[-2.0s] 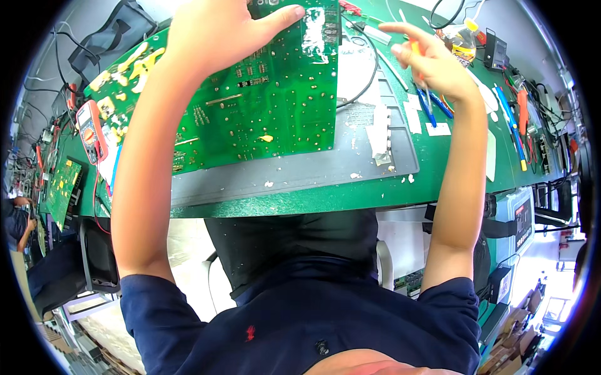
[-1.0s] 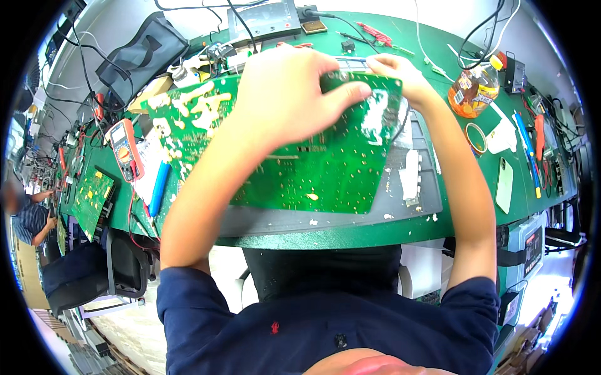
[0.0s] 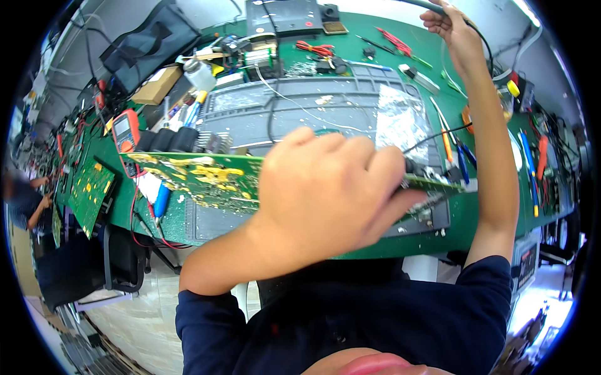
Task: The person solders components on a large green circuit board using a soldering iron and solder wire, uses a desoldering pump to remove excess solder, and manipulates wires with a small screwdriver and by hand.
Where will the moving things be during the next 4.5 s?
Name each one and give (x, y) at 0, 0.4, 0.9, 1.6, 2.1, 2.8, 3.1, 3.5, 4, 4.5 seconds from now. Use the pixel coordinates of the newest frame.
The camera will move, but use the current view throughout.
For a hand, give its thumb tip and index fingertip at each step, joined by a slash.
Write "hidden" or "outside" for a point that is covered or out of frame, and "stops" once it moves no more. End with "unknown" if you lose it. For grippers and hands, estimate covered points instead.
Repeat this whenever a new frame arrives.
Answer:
large green circuit board: (258, 183) (307, 169) (295, 135) (296, 147) stops
black soldering iron: (427, 5) (466, 39) (514, 107) (476, 86) (455, 86) (448, 86) (447, 92) (439, 94) (441, 93) (463, 94)
silver solder wire: (300, 109) hidden hidden hidden hidden hidden (292, 77) (278, 78) (272, 39) (327, 119)
left hand: (409, 196)/(366, 185) (401, 150)/(359, 128) (374, 86)/(348, 77) (356, 86)/(350, 69) (189, 144)/(186, 134) (202, 100)/(203, 96) (271, 79)/(282, 78) (258, 80)/(261, 81) (258, 49)/(256, 50) (297, 96)/(292, 86)
right hand: (447, 5)/(429, 1) (493, 36)/(472, 31) (496, 65)/(480, 51) (500, 98)/(487, 87) (480, 98)/(474, 89) (489, 101)/(480, 93) (478, 99)/(470, 92) (468, 97)/(459, 91) (466, 96)/(457, 89) (487, 98)/(471, 90)

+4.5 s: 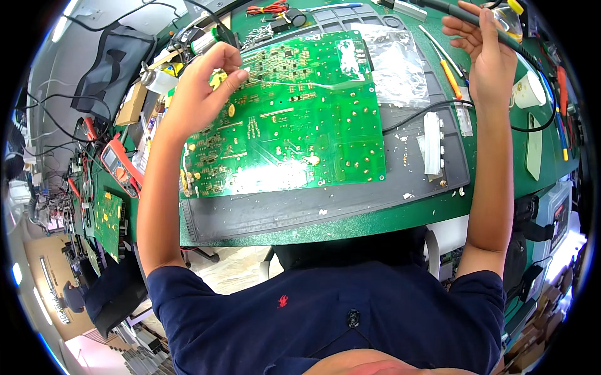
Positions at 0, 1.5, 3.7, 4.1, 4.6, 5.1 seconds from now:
black soldering iron: (451, 10) (476, 30) (429, 73) stops
silver solder wire: (291, 82) (329, 34) (330, 48) stops
left hand: (245, 71)/(238, 62) (297, 52)/(304, 41) (301, 50)/(309, 48) stops
right hand: (487, 14)/(464, 7) (520, 49)/(488, 26) (448, 72)/(449, 76) (446, 74)/(446, 76) (447, 69)/(444, 71) (447, 69)/(442, 71)

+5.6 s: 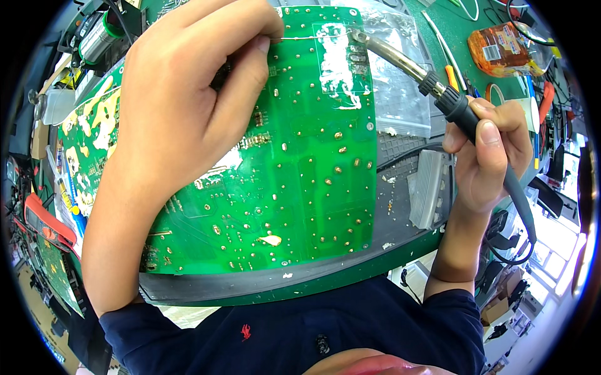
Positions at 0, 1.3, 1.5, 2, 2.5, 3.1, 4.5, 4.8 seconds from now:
black soldering iron: (454, 106) (453, 101) (452, 100) (451, 101) (449, 97) (440, 90) (443, 63) (446, 73)
silver solder wire: (302, 38) (305, 36) (303, 34) (303, 33) (262, 20) (261, 16) hidden hidden
blue desoldering pump: (78, 217) (78, 217) (78, 217) (78, 217) (78, 217) (78, 217) (79, 203) (56, 249)
left hand: (250, 39)/(264, 34) (251, 37)/(265, 33) (254, 34)/(267, 29) (256, 35)/(266, 28) (212, 15)/(226, 10) (217, 25)/(229, 16) (92, 185)/(80, 183) (56, 232)/(49, 221)
right hand: (487, 125)/(472, 111) (486, 115)/(470, 104) (485, 116)/(470, 105) (483, 116)/(469, 109) (479, 104)/(463, 104) (458, 90)/(452, 105) (466, 65)/(453, 70) (468, 73)/(455, 84)

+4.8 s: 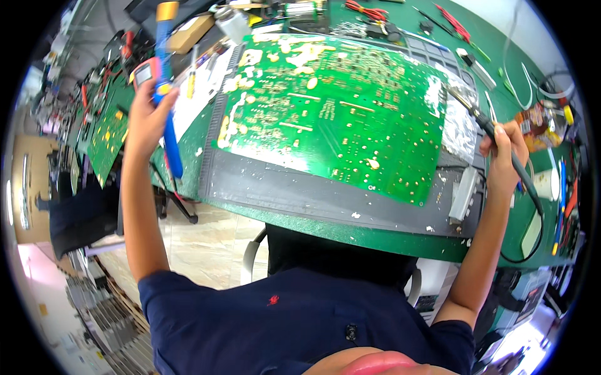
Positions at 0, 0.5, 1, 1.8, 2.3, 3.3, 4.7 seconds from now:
blue desoldering pump: (165, 98) outside (482, 64) (467, 67) (479, 79) (484, 91) (480, 102)

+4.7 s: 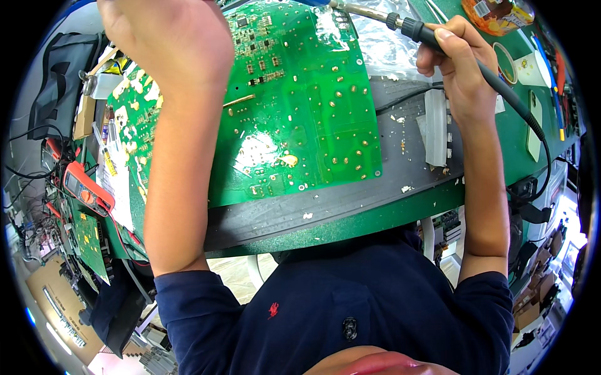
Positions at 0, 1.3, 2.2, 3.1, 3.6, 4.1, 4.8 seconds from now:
black soldering iron: (417, 31) (425, 31) (430, 31) (429, 30) (432, 25) (431, 28) (427, 31)
blue desoldering pump: (315, 3) (116, 49) (131, 50) (159, 18) (160, 16) (168, 16) (166, 17)
right hand: (443, 32)/(424, 34) (450, 33)/(434, 37) (460, 32)/(438, 33) (461, 31)/(436, 29) (465, 26)/(437, 26) (465, 29)/(436, 26) (461, 33)/(437, 32)

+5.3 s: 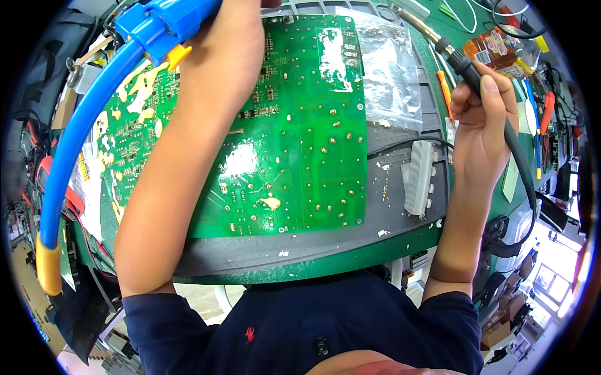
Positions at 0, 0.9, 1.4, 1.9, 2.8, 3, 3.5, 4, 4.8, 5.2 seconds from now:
large green circuit board: (239, 129) (239, 129) (239, 129) (239, 129) (220, 114) (216, 114) (218, 113) (225, 116) (237, 124) (239, 124)
black soldering iron: (464, 67) outside outside outside outside outside outside outside hidden hidden
blue desoldering pump: (160, 30) (102, 202) (135, 193) (133, 183) (107, 166) (109, 162) (97, 171) (100, 177) stops
left hand: outside (94, 151)/(65, 139) (111, 155)/(78, 143) (104, 157)/(75, 141) (98, 161)/(85, 132) (94, 163)/(86, 132) (96, 148)/(88, 131) (298, 13)/(290, 13) (288, 19)/(293, 16) (289, 19)/(291, 13)
right hand: (489, 79)/(471, 63) outside outside outside (355, 46)/(330, 32) (354, 54)/(325, 31) (346, 59)/(323, 48) (345, 49)/(322, 43) (343, 28)/(325, 43) (446, 41)/(452, 48)

